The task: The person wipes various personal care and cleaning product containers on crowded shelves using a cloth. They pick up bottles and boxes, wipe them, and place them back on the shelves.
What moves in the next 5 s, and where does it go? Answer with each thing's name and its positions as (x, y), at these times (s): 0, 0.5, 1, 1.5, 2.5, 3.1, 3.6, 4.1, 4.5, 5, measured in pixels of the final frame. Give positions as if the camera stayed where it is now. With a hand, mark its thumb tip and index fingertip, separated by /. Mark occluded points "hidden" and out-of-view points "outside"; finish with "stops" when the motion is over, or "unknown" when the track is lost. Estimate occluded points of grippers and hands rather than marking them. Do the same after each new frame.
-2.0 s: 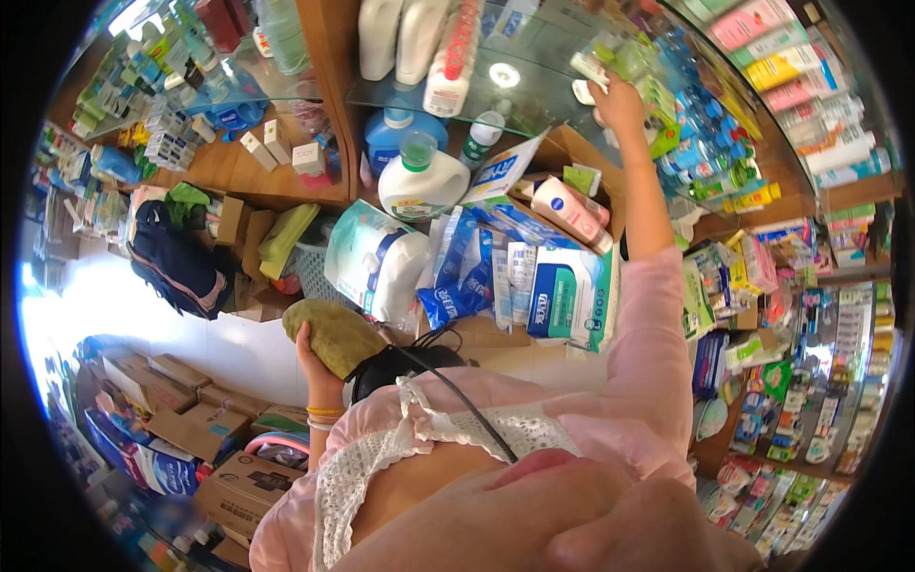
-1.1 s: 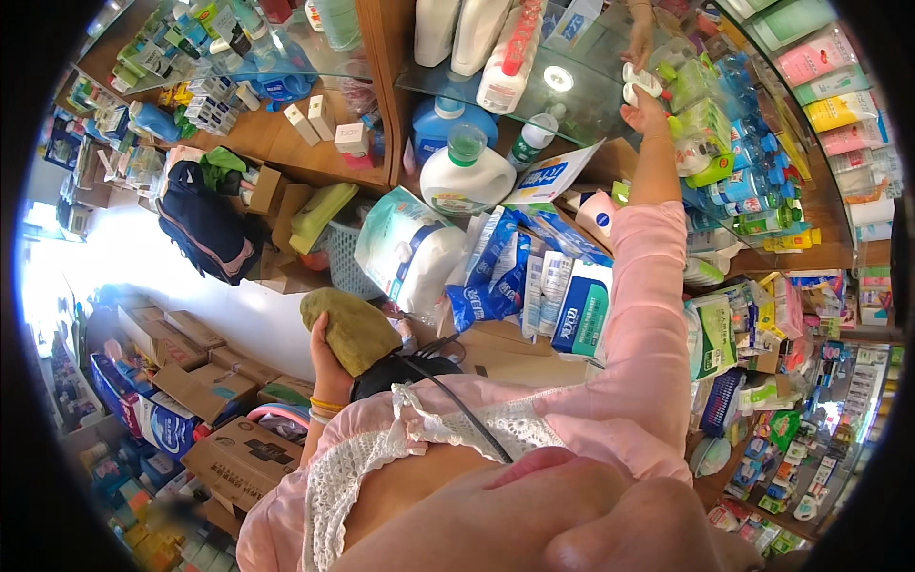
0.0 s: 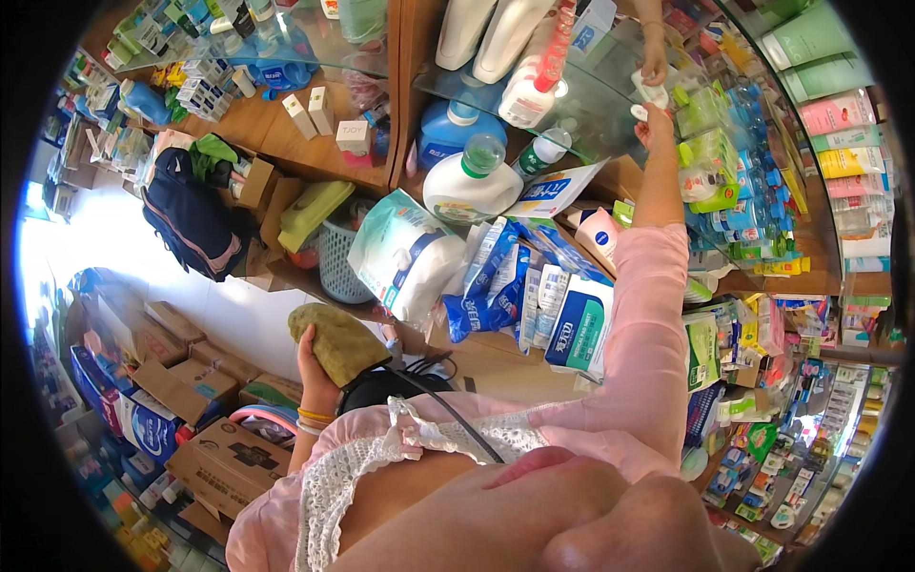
olive green cloth: (340, 342) (354, 324) (377, 316) (339, 320) (114, 369) (77, 307) (65, 234) (81, 161) (89, 136) (91, 141)
white bottle with red cap: (642, 113) (734, 216) (641, 423) (372, 451) (115, 392) (43, 234) hidden (76, 95) (68, 113) (76, 117)
left hand: (311, 327)/(335, 317) (324, 306)/(347, 294) (362, 304)/(388, 288) (336, 326)/(350, 295) (118, 367)/(110, 363) (71, 309)/(72, 307) (53, 239)/(64, 222) (80, 158)/(84, 143) (89, 126)/(98, 113) (91, 132)/(99, 122)
right hand: (643, 100)/(642, 104) (693, 147)/(670, 127) (623, 240)/(596, 217) (403, 352)/(387, 343) (143, 401)/(140, 376) (61, 232)/(65, 227) (93, 111)/(101, 102) (115, 87)/(123, 80) (88, 125)/(93, 110) (144, 26)/outside

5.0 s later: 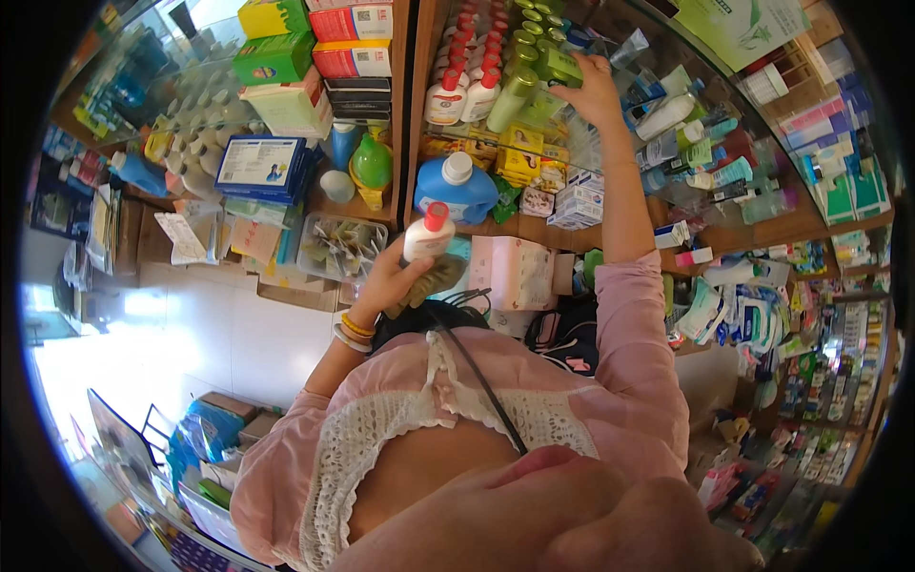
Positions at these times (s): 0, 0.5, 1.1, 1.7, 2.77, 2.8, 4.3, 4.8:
olive green cloth: (433, 279) (447, 279) (443, 272) (481, 176) (486, 154) (483, 153) (468, 144) (448, 183)
white bottle with red cap: (427, 236) (431, 236) (430, 229) (475, 128) (488, 110) (482, 107) (485, 99) (481, 105)
light green carton: (550, 83) (602, 130) stops
slim green bottle: (510, 100) (510, 100) (505, 110) (532, 100) stops
left hand: (431, 260)/(430, 237) (438, 258)/(437, 242) (438, 252)/(439, 240) (476, 153)/(470, 132) (491, 145)/(482, 134) (491, 144)/(483, 133) (454, 125)/(435, 112) (439, 163)/(425, 148)
right hand: (551, 86)/(574, 51) (617, 129)/(627, 99) (501, 98)/(509, 59) (533, 91)/(555, 62) (486, 90)/(512, 95) (483, 93)/(507, 96) (473, 122)/(490, 117) (586, 147)/(620, 147)

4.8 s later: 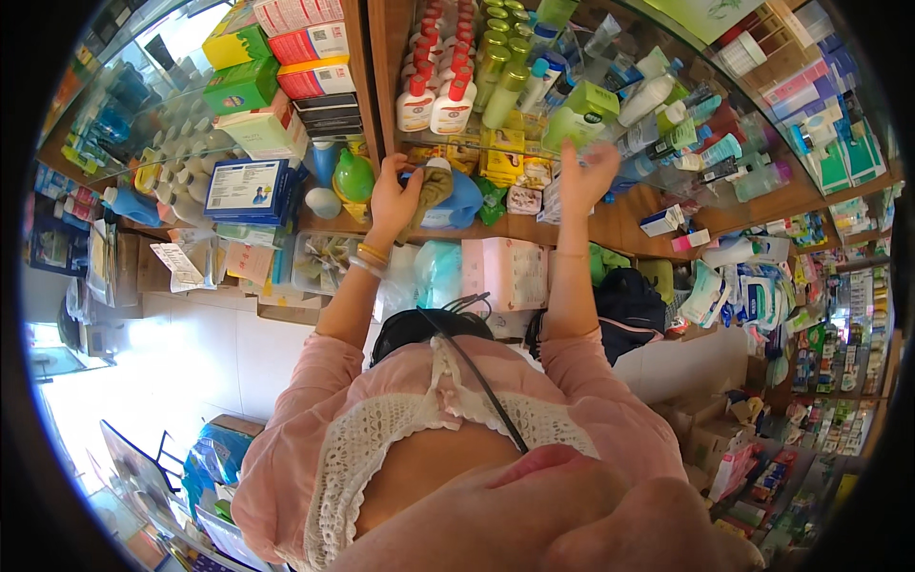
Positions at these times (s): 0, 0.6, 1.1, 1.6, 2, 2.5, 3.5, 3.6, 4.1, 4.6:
olive green cloth: (430, 190) (434, 211) (432, 223) (430, 244) (457, 233) (466, 233) (464, 231) (479, 226) (481, 237) (528, 232)
light green carton: (580, 117) (534, 94) (526, 95) stops
white bottle with blue cap: (533, 87) (551, 85) (562, 84) (636, 144) (647, 166) (613, 181) (566, 189) (541, 200) (523, 242) (512, 278)
left hand: (420, 171)/(404, 157) (426, 188)/(415, 172) (422, 202)/(415, 188) (404, 203)/(428, 201) (421, 189)/(455, 185) (421, 189)/(462, 181) (414, 190)/(462, 179) (421, 187)/(471, 173) (469, 205)/(468, 192) (536, 250)/(525, 206)
right hand: (567, 142)/(601, 140) (500, 121)/(531, 115) (539, 90)/(547, 83) (638, 152)/(616, 137) (653, 163)/(632, 149) (629, 157)/(606, 154) (592, 162)/(566, 159) (556, 185)/(546, 179) (503, 253)/(515, 230) (493, 280)/(502, 259)

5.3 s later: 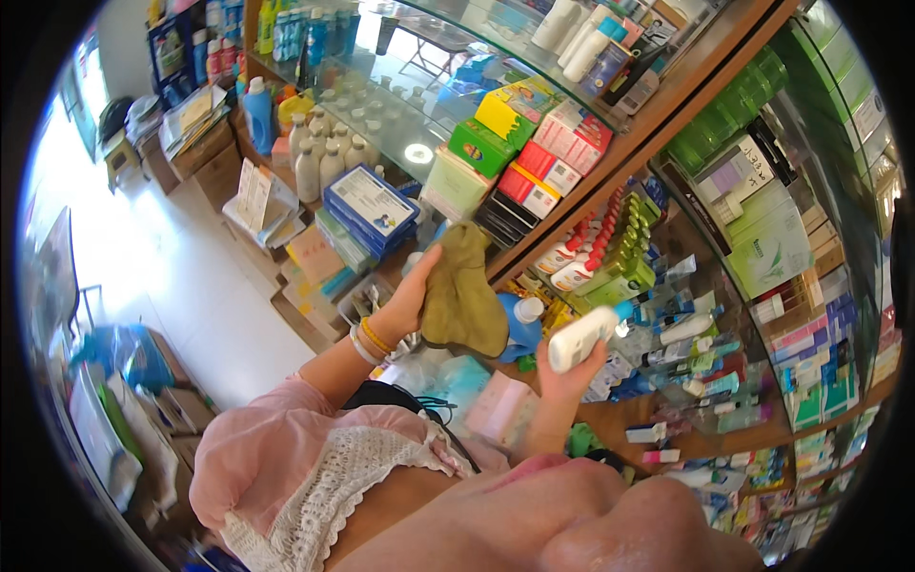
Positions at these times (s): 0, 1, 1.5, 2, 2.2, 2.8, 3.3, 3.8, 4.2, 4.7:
olive green cloth: (462, 293) (345, 242) (310, 250) (303, 309) (308, 339) (203, 274) (199, 238) (227, 200) (281, 182) (258, 195)
white bottle with blue cap: (585, 336) (580, 43) (565, 39) (565, 39) (565, 39) hidden hidden hidden hidden hidden
left hand: (439, 247)/(468, 250) (330, 210)/(355, 210) (284, 219)/(310, 217) (277, 278)/(311, 280) (283, 308)/(306, 301) (199, 283)/(203, 264) (188, 244)/(202, 228) (209, 185)/(230, 186) (230, 149)/(250, 167) (243, 184)/(261, 189)
right hand: (599, 339)/(585, 314) (567, 52)/(606, 60) (556, 59)/(579, 65) (342, 319)/(346, 296) (326, 348)/(323, 336) (188, 234)/(181, 237) (202, 206)/(202, 204) (275, 199)/(252, 195) (272, 183)/(276, 178) (424, 225)/(422, 228)

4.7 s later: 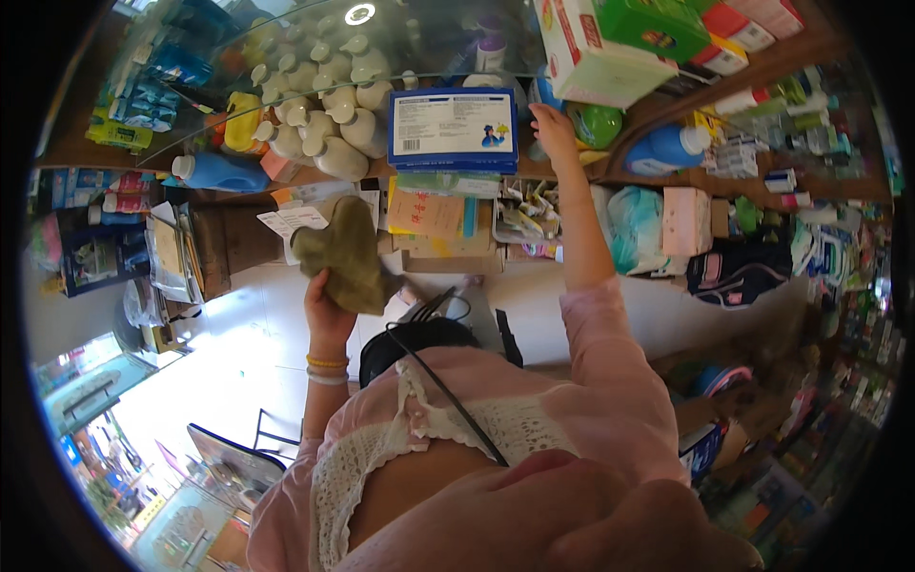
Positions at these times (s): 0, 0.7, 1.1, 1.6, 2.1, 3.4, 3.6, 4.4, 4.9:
olive green cloth: (345, 257) (349, 301) (361, 287) (410, 309) (394, 352) (403, 347) (405, 347) (357, 354) (342, 353)
white bottle with blue cap: hidden (525, 103) (528, 158) (419, 235) (426, 260) (405, 306) (409, 305) (387, 286) (421, 267)
clear plastic bag: hidden (516, 84) (524, 128) (421, 150) (341, 228) (327, 298) (330, 297) (368, 233) (483, 265)
left hand: (320, 273)/(337, 247) (327, 310)/(337, 286) (325, 284)/(349, 262) (414, 273)/(414, 219) (413, 336)/(373, 288) (451, 375)/(402, 318) (454, 372)/(404, 318) (384, 320)/(353, 276) (370, 322)/(360, 287)
right hand: (536, 103)/(528, 104) (537, 96)/(532, 92) (563, 163)/(554, 141) (587, 161)/(544, 98) (465, 226)/(421, 180) (375, 260)/(350, 256) (375, 261)/(349, 255) (433, 284)/(430, 259) (522, 230)/(470, 189)

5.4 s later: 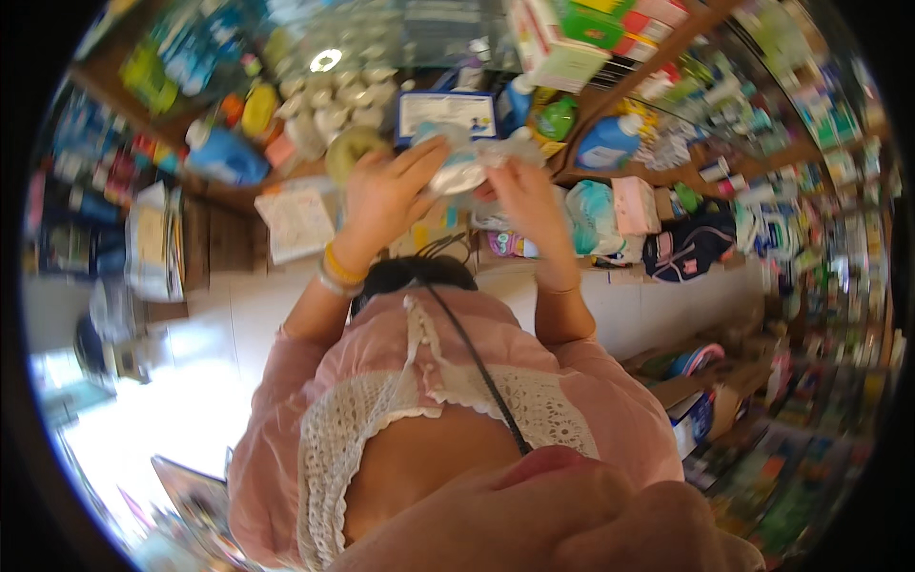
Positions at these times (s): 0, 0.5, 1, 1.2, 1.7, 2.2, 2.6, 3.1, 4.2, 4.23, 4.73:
olive green cloth: (357, 154) (459, 151) (490, 222) (469, 201) (454, 270) (468, 285) (527, 289) (615, 283) (649, 231) (649, 229) (658, 221)
white bottle with blue cap: (457, 169) (540, 166) (548, 173) (540, 219) (510, 232) (501, 260) (561, 272) (630, 252) (657, 204) (657, 202) (660, 194)
clear plastic bag: (489, 160) (563, 157) (597, 157) (505, 77) (467, 190) (522, 278) (575, 319) hidden hidden hidden hidden
left hand: (430, 195)/(445, 149) (494, 214)/(522, 172) (533, 161)/(531, 144) (439, 113)/(443, 104) (490, 248)/(490, 235) (505, 263)/(511, 236) (556, 274)/(562, 262) (630, 253)/(623, 242) (659, 207)/(652, 199) (659, 206)/(652, 197) (664, 198)/(654, 190)
right hand: (486, 168)/(487, 182) (540, 194)/(561, 160) (552, 205)/(559, 167) (553, 236)/(547, 204) (509, 247)/(500, 218) (491, 281)/(505, 264) (575, 309)/(586, 296) (621, 384)/(622, 383) (663, 336)/(663, 335) (664, 335)/(664, 334) (678, 317)/(678, 316)

